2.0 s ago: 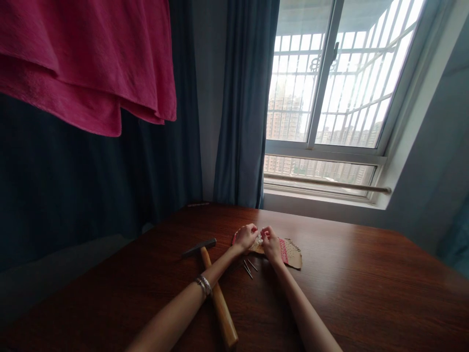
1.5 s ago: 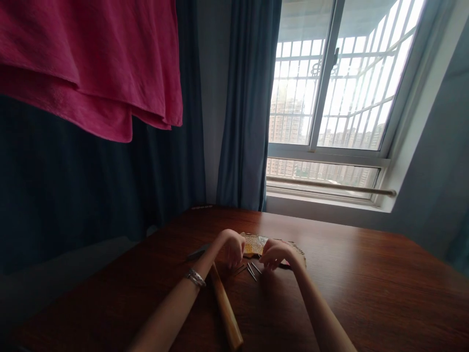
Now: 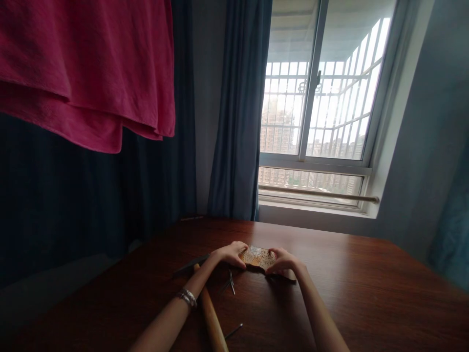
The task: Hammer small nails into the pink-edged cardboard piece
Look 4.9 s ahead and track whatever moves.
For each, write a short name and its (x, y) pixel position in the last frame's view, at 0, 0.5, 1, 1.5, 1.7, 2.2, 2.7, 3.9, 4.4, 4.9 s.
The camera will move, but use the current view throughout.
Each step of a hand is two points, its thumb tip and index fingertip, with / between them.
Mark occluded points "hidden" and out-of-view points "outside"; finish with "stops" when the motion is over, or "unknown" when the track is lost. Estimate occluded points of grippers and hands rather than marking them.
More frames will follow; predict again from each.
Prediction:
pink-edged cardboard piece: (258, 259) (254, 257) (252, 261) (253, 262) (261, 260) (305, 292) (309, 288) (305, 288) (314, 292) (314, 292)
single small nail: (234, 330) (234, 330) (234, 330) (234, 330) (234, 330) (234, 330) (234, 330) (240, 324) (263, 303) (283, 286)
left hand: (244, 271)/(249, 249) (238, 268)/(244, 247) (243, 257)/(244, 245) (244, 246)/(246, 245) (250, 241)/(250, 244) (280, 276)/(284, 269) (278, 278)/(284, 269) (234, 331)/(236, 327) (275, 280)/(275, 284) (295, 285)/(295, 286)
right hand: (269, 276)/(268, 252) (259, 267)/(263, 253) (260, 265)/(266, 256) (260, 267)/(262, 252) (270, 264)/(268, 250) (317, 293)/(309, 274) (318, 289)/(313, 272) (319, 288)/(316, 271) (312, 267)/(310, 273) unknown

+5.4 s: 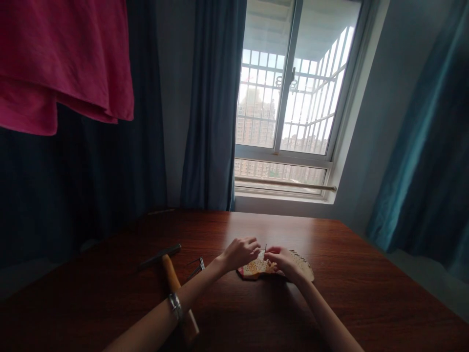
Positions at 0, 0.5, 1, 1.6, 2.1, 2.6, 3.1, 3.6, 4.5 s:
wooden-handled hammer: (175, 288) (175, 288) (175, 288) (176, 287) (155, 278) (218, 263) (228, 267) (228, 270) (229, 271)
left hand: (258, 251)/(259, 251) (257, 249)/(258, 248) (258, 249)/(258, 251) (181, 275)/(179, 259) (173, 259)/(169, 249) (228, 252)/(223, 244) (236, 258)/(233, 244) (239, 257)/(237, 242) (259, 252)/(259, 252)

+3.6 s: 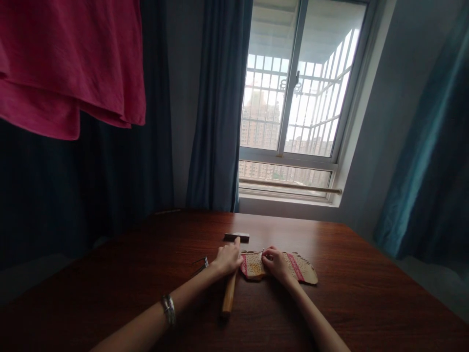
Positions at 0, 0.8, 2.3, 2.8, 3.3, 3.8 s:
wooden-handled hammer: (232, 270) (233, 271) hidden hidden (308, 266) (286, 265)
left hand: (243, 257)/(241, 243) (263, 254)/(263, 253) (266, 259)/(265, 259) (265, 257)/(264, 256) (263, 257)/(264, 257) (261, 252)/(261, 251)

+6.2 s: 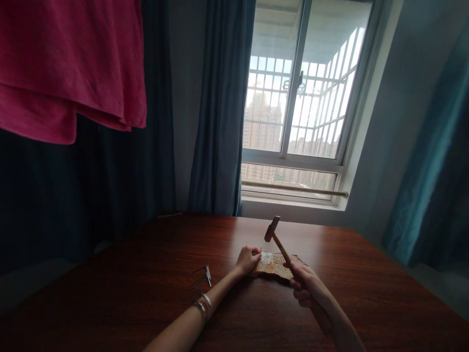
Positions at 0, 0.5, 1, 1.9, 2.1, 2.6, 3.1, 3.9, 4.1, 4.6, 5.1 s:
wooden-handled hammer: (289, 263) (289, 263) (285, 264) (284, 268) (283, 265) (283, 267) (284, 267) (281, 269) stops
right hand: (289, 261)/(284, 265) (288, 262)/(283, 267) (288, 263)/(282, 268) (284, 265)/(280, 272) (285, 265)/(280, 271) (284, 267)/(280, 273) (285, 266)/(280, 266) (284, 272)/(279, 260) stops

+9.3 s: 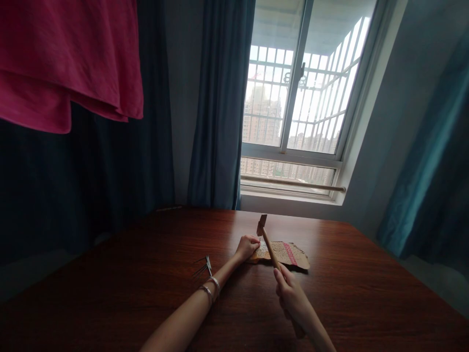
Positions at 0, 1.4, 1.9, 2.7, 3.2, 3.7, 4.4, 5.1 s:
wooden-handled hammer: (276, 264) (277, 263) (276, 263) (277, 264) (278, 264) (298, 259) (326, 268) (326, 271)
left hand: (259, 244)/(262, 244) (259, 244)/(262, 245) (260, 243)/(262, 243) (260, 244)/(262, 246) (260, 244)/(263, 245) (254, 242)/(258, 238) (260, 267)/(261, 242) (258, 267)/(260, 241)
right hand: (274, 267)/(270, 266) (275, 267)/(272, 267) (275, 267)/(270, 265) (275, 268)/(271, 267) (276, 267)/(273, 269) (295, 266)/(296, 259) (327, 278)/(327, 272) (328, 280)/(330, 274)

